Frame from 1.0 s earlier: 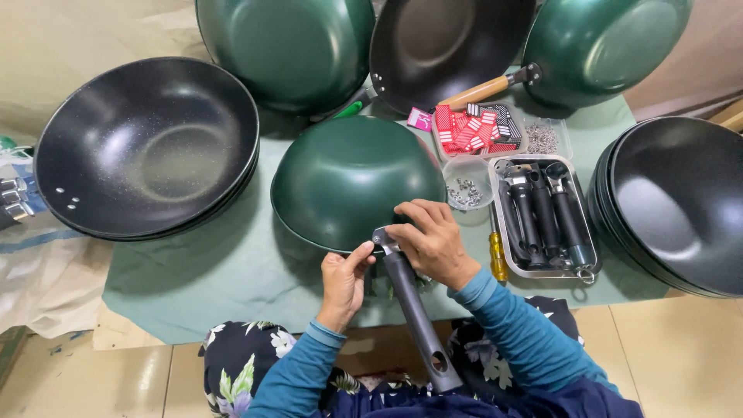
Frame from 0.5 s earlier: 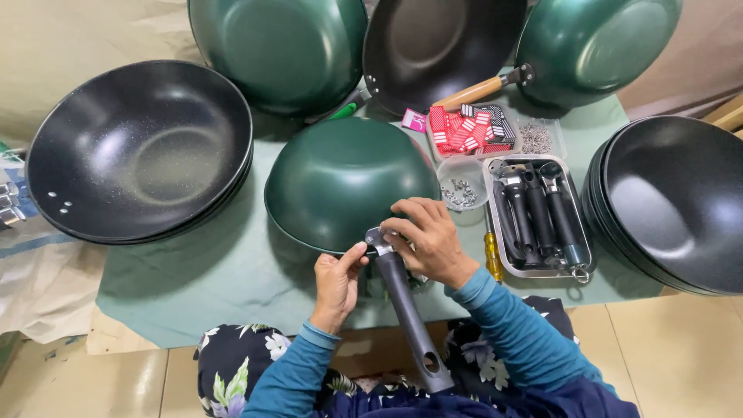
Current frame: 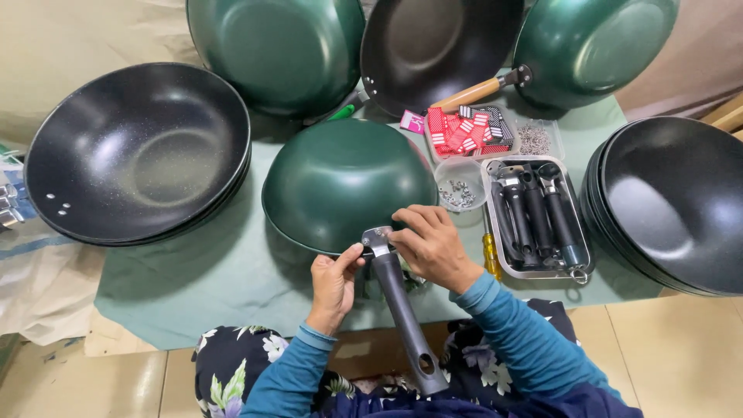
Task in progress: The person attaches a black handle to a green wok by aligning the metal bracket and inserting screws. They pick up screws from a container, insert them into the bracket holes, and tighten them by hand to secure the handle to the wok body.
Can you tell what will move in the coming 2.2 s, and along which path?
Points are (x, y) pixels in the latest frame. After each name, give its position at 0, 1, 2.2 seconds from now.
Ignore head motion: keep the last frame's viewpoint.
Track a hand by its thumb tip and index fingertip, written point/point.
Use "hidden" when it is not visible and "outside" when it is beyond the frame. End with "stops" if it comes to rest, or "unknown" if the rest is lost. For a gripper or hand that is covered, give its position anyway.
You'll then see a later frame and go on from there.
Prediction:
green wok: (347, 187) (343, 193) (349, 207)
black handle with metal bracket: (403, 312) (380, 323) (395, 338)
small green patterned packet: (414, 280) (405, 264) (442, 244)
left hand: (359, 248)/(353, 242) (345, 257)/(333, 248) (357, 275)/(346, 263)
right hand: (389, 236)/(393, 238) (393, 287)/(389, 267) (455, 250)/(454, 199)

